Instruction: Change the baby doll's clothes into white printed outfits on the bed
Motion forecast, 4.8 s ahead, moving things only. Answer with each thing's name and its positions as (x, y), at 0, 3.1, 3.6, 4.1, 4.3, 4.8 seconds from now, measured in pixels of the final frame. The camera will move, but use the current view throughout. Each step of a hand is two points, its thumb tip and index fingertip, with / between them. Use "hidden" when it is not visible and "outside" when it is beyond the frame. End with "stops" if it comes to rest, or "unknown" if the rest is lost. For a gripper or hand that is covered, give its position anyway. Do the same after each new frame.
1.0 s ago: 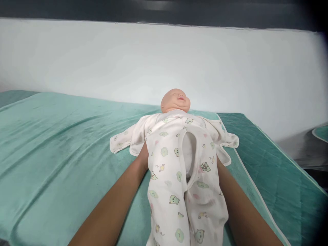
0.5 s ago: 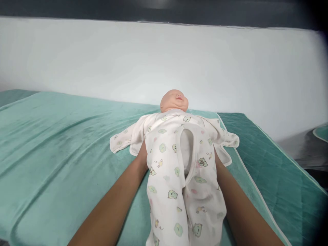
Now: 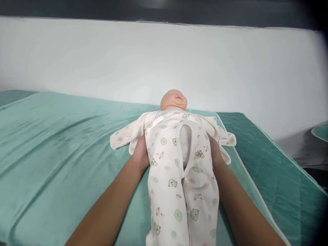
baby doll: (176, 123) (175, 137) stops
white printed baby pants: (182, 174) (177, 178) (178, 181) (177, 172) (177, 173) (180, 175)
right hand: (199, 131)/(195, 132) outside/(178, 235) outside (204, 244)/(201, 225) (209, 240)/(201, 232) outside

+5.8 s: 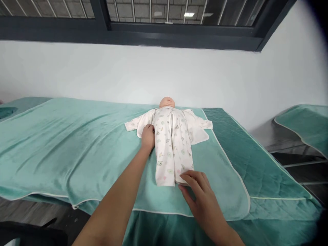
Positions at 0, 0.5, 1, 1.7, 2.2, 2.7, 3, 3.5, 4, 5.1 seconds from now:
left hand: (154, 131)/(157, 131) (154, 131)/(157, 131) (155, 134)/(159, 132) (166, 145)/(169, 135) (165, 143)/(166, 136) (158, 140)/(159, 141) (155, 141)/(156, 144) (152, 141)/(154, 146) (145, 141)/(150, 141) (143, 135)/(141, 136)
right hand: (184, 186)/(180, 177) (189, 191)/(184, 189) (194, 145)/(188, 140) (182, 145)/(178, 140) (176, 144)/(173, 137) (178, 146)/(175, 141) (180, 145)/(176, 139) (188, 150)/(184, 154) (191, 146)/(187, 147) (201, 135)/(205, 138)

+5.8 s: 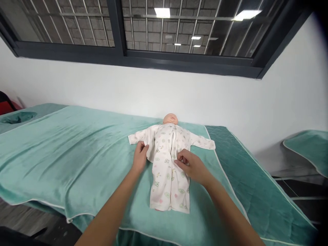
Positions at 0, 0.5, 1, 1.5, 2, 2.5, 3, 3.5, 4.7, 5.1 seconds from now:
white printed baby shirt: (177, 140) (172, 140) (171, 143) stops
left hand: (147, 145)/(146, 149) (165, 140)/(167, 141) (168, 118)/(169, 118) (170, 122)/(172, 123) (171, 120)/(171, 121) (173, 120)/(173, 122) (172, 124)/(173, 120) (171, 123)/(173, 124) (169, 127)/(172, 125) (169, 127)/(173, 125)
right hand: (178, 160)/(181, 163) (180, 125)/(182, 131) (175, 124)/(177, 130) (174, 123)/(173, 125) (176, 123)/(173, 122) (174, 125)/(172, 123) (173, 126)/(172, 125) (173, 126)/(173, 124) (176, 129)/(173, 126) (177, 129)/(174, 126)

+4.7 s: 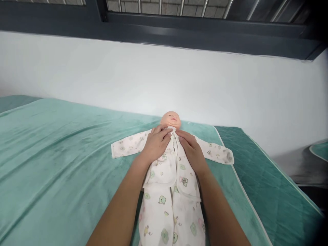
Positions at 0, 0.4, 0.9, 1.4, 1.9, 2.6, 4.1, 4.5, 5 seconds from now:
left hand: (169, 134)/(174, 130) (169, 134)/(176, 131) (170, 137)/(173, 138) (173, 138)/(174, 140) (174, 139)/(174, 138) (177, 141)/(175, 137) (173, 158)/(170, 157) (179, 158)/(175, 159) (178, 157)/(176, 157)
right hand: (181, 137)/(175, 132) (182, 138)/(177, 133) (179, 139)/(180, 141) (180, 142)/(180, 145) (178, 140)/(177, 139) (173, 145)/(173, 144) (180, 160)/(185, 168) (182, 155)/(186, 162) (179, 154)/(181, 160)

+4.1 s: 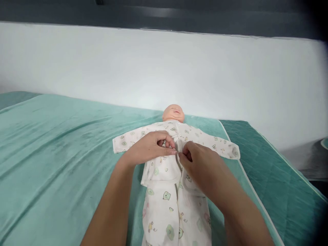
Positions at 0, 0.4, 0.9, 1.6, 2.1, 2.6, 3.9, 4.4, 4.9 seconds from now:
left hand: (178, 152)/(173, 151) (184, 152)/(180, 153) (183, 151)/(181, 151) (185, 154)/(180, 150) (183, 154)/(177, 148) (180, 156)/(180, 149) (157, 126)/(157, 128) (153, 124)/(153, 126) (141, 121)/(139, 123)
right hand: (184, 154)/(190, 162) (187, 149)/(191, 156) (184, 148)/(186, 154) (184, 146)/(183, 152) (182, 148)/(180, 152) (182, 151)/(181, 152) (169, 162)/(170, 162) (150, 179)/(150, 184) (156, 185)/(152, 190)

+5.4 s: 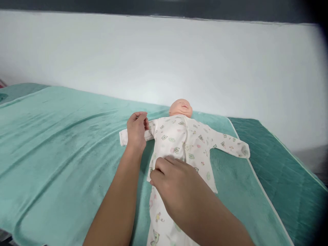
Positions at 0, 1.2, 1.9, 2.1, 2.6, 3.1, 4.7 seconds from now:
white printed baby pants: (164, 214) (164, 214) (164, 214) (164, 214) (164, 214) (185, 228) (187, 237)
white printed baby shirt: (183, 145) (184, 151) (183, 152) (186, 153) stops
left hand: (148, 114)/(146, 116) (123, 138)/(128, 128) (125, 148)/(130, 133) (134, 167)/(140, 156) outside/(152, 245) outside outside
right hand: (164, 180)/(160, 189) (230, 155)/(237, 144) (241, 156)/(243, 152) (243, 159)/(245, 154) outside/(226, 244) outside outside

